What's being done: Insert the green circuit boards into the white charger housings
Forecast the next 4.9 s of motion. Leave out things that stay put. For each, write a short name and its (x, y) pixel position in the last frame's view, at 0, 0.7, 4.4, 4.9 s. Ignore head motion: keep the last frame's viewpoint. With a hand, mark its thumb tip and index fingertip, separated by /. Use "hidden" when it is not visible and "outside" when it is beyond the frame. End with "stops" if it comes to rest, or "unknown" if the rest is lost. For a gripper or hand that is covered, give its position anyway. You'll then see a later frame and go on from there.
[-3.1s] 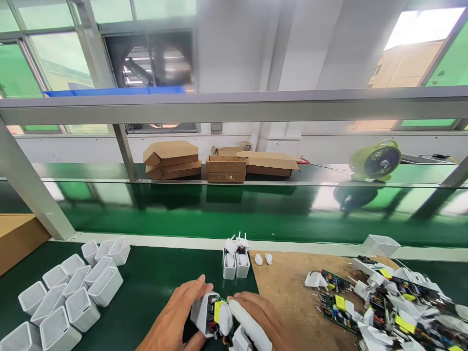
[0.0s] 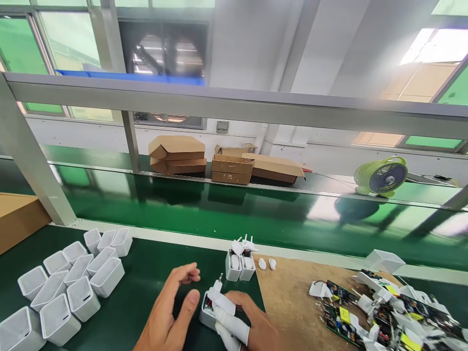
white charger housing: (209, 314) (213, 316) (220, 271) (220, 271)
green circuit board with white plug: (213, 303) (214, 306) (222, 261) (222, 261)
left hand: (192, 289)/(195, 266) (209, 323)/(209, 288) unknown
right hand: (234, 325)/(210, 309) (227, 328)/(215, 298) (236, 345)/(242, 321) outside/(240, 313)

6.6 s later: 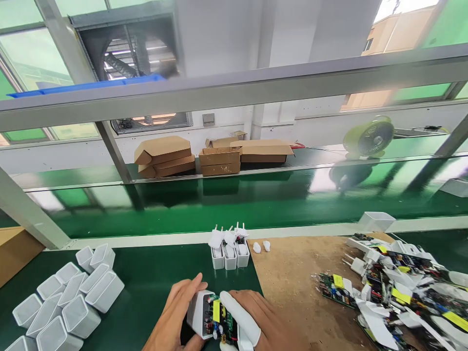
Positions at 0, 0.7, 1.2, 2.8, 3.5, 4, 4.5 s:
white charger housing: (199, 313) (199, 313) (208, 324) (221, 331) (219, 333) (221, 329) (220, 329)
green circuit board with white plug: (220, 318) (220, 318) (220, 326) (221, 327) (213, 327) stops
small white putty lump: (266, 246) (266, 246) (266, 246) (261, 267) (225, 326) (226, 324) (227, 322)
left hand: (199, 320)/(201, 276) (199, 323)/(199, 275) (207, 338)/(208, 282) (208, 348)/(206, 331) (203, 338)/(207, 329) (207, 344)/(208, 329) outside/(210, 309)
right hand: (233, 334)/(219, 295) (242, 346)/(217, 305) (227, 346)/(214, 297) (267, 272)/(258, 270) (236, 349)/(212, 324) unknown

